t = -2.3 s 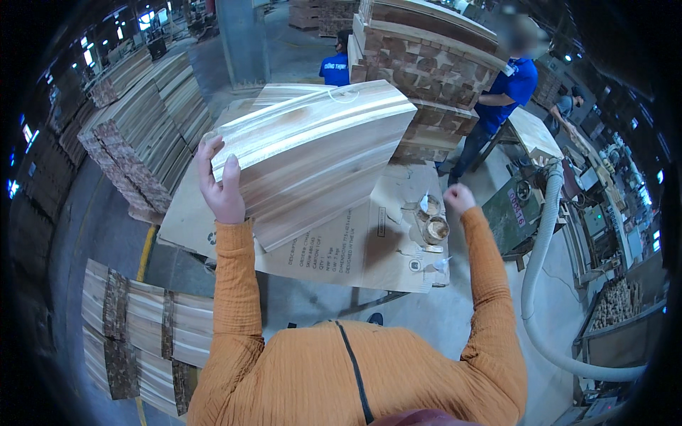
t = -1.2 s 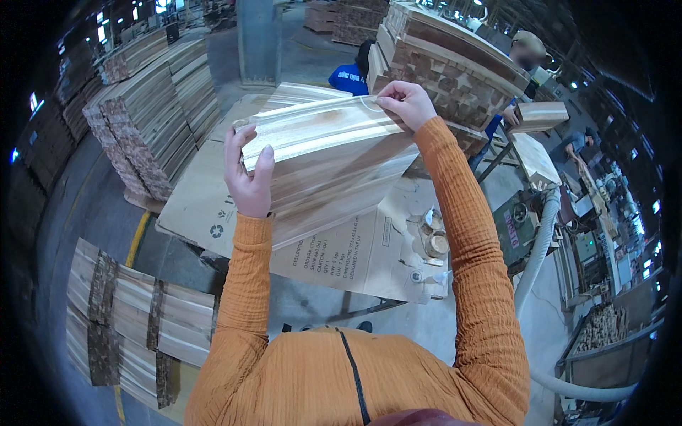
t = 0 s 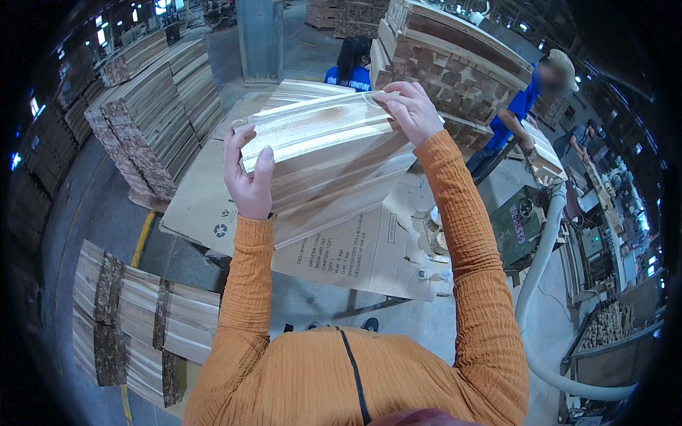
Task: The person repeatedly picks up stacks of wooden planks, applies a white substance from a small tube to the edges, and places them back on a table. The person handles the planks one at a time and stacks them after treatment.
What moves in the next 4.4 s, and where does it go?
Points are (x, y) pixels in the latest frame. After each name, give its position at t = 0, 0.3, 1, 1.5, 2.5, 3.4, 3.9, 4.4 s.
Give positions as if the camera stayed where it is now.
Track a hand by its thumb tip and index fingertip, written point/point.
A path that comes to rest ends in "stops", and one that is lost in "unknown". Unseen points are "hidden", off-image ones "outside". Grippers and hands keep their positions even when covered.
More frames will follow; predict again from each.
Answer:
stack of square wooden panels: (325, 160) (324, 160) (329, 163) (329, 165) (336, 162) (344, 156) (334, 161) (333, 158)
small white glue bottle: (440, 277) (440, 277) (440, 277) (440, 277) (440, 277) (451, 274) (458, 112) (417, 66)
left hand: (269, 152)/(253, 128) (269, 150)/(253, 128) (273, 156)/(256, 132) (276, 156)/(257, 131) (265, 148)/(252, 128) (252, 143)/(246, 122) (262, 143)/(252, 126) (263, 145)/(252, 126)
right hand: (394, 103)/(381, 96) (392, 102)/(383, 97) (399, 107)/(391, 94) (400, 113)/(391, 99) (460, 138)/(471, 119) (437, 274)/(447, 267) (449, 116)/(443, 110) (416, 63)/(416, 68)

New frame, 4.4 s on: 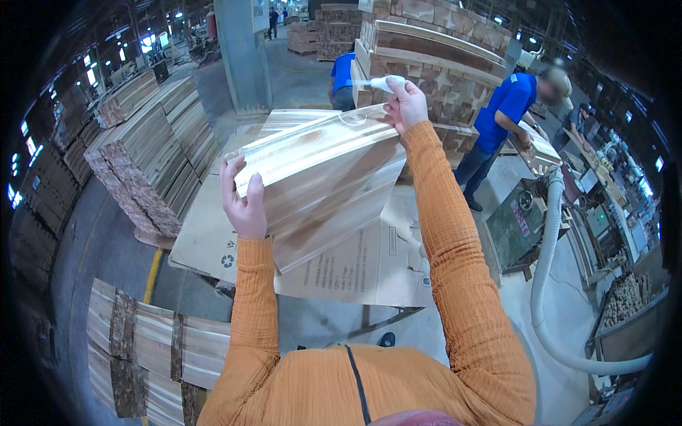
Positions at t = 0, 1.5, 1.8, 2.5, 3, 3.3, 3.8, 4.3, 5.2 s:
small white glue bottle: (387, 83) (385, 94) (384, 93) (385, 93) (386, 93) (386, 94) (383, 93) (380, 93) (377, 99)
left hand: (256, 176)/(245, 160) (258, 179)/(214, 160) (257, 176)/(218, 157) unknown

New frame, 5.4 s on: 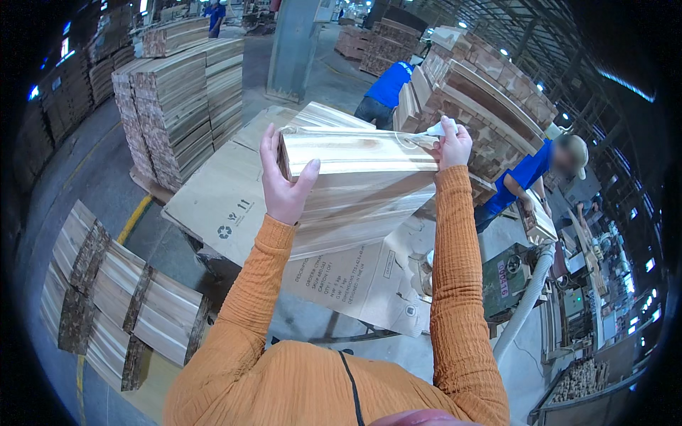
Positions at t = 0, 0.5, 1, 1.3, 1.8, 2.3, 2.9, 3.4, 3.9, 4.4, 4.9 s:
stack of square wooden panels: (357, 186) (358, 183) (357, 183) (359, 183) (360, 185) (355, 193) (370, 198) (380, 218) (382, 285) (377, 288) (363, 297)
small white glue bottle: (438, 129) (442, 125) (443, 125) (444, 126) (489, 149) (465, 306) (432, 311) (436, 320) (436, 320) hidden hidden
left hand: (316, 161)/(274, 125) (314, 156)/(275, 121) (317, 156)/(274, 121) (317, 155)/(274, 120) (317, 158)/(277, 123) (301, 165)/(266, 132) (307, 195)/(272, 150) (318, 239)/(277, 189) (252, 295)/(265, 273) (277, 290)/(295, 281) (306, 277)/(303, 275)
right hand: (447, 115)/(447, 127) (449, 113)/(448, 122) (450, 114)/(450, 121) (453, 113)/(452, 122) (493, 157)/(486, 153) (457, 304)/(458, 304) (426, 311)/(435, 307) (455, 295)/(442, 295) (479, 265)/(455, 256) (469, 279)/(452, 267) (450, 309)/(436, 305)

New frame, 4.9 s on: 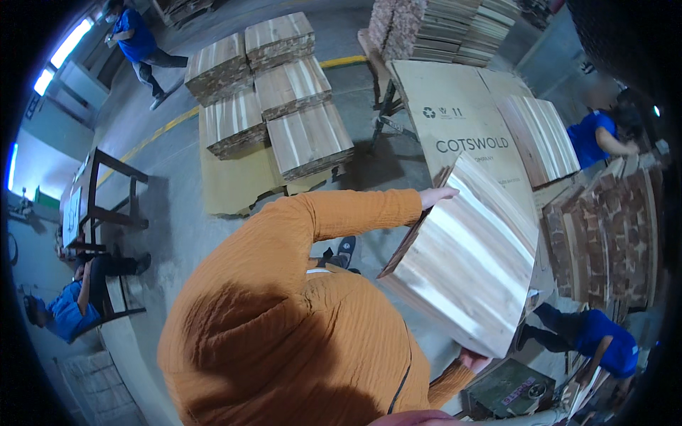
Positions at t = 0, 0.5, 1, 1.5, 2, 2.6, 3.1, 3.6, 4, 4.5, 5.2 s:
stack of square wooden panels: (467, 258) (455, 248) (307, 153) (219, 143) (229, 141) (224, 117) (226, 109) stops
left hand: (455, 193)/(449, 195) (416, 191)/(421, 195) (246, 145)/(253, 141) (193, 133)/(198, 130) (226, 118)/(229, 117) (207, 131)/(197, 130) (209, 123)/(199, 117) (231, 187)/(232, 180) (276, 166)/(278, 161) (374, 159)/(378, 159) (486, 122)/(489, 124)
right hand: (497, 344)/(493, 329) (487, 349)/(481, 328) (396, 173)/(377, 181) (255, 159)/(251, 163) (244, 164)/(240, 164) (242, 127)/(237, 129) (241, 138)/(240, 146) (291, 211)/(295, 221) (313, 266)/(312, 273) (369, 220)/(369, 221) (546, 252)/(543, 252)

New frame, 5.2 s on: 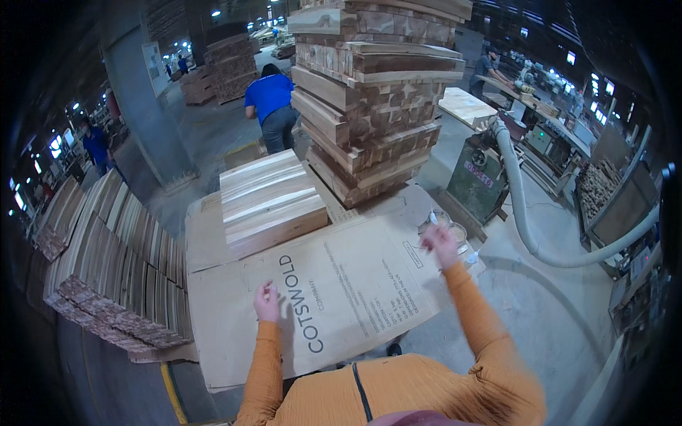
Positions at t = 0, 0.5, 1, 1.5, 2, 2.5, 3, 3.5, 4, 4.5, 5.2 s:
stack of square wooden panels: hidden hidden (411, 5) (438, 13) (450, 95) (324, 363) outside outside outside outside outside
left hand: (271, 287)/(270, 282) (259, 41)/(257, 52) outside outside (359, 81)/(347, 86) outside/(303, 421) outside outside outside outside outside
right hand: (425, 232)/(423, 234) (473, 23)/(467, 28) outside (484, 11)/(465, 7) (495, 55)/(474, 50) (376, 191)/(346, 192) outside outside (267, 421)/(269, 416) outside outside

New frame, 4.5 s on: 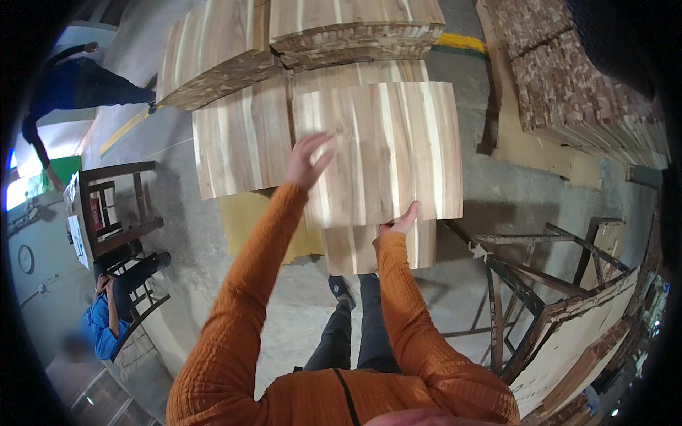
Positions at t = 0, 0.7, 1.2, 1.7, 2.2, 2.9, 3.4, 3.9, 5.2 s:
stack of square wooden panels: (378, 154) (368, 110) (374, 106) (373, 112) (364, 116) (369, 104) stops
left hand: (332, 152)/(332, 135) (316, 272)/(312, 262) (295, 223)/(295, 221) (314, 163)/(297, 165) (306, 167)/(285, 168) (334, 334)/(336, 313) (318, 336)/(313, 328) (442, 378)/(435, 373) (593, 341)/(590, 337)
right hand: (421, 202)/(408, 197) (403, 150)/(400, 161) (442, 173)/(444, 178) (446, 154)/(449, 155) (436, 153)/(440, 154) (384, 318)/(384, 315) (413, 361)/(419, 352) (468, 420)/(473, 416) (545, 402)/(545, 393)

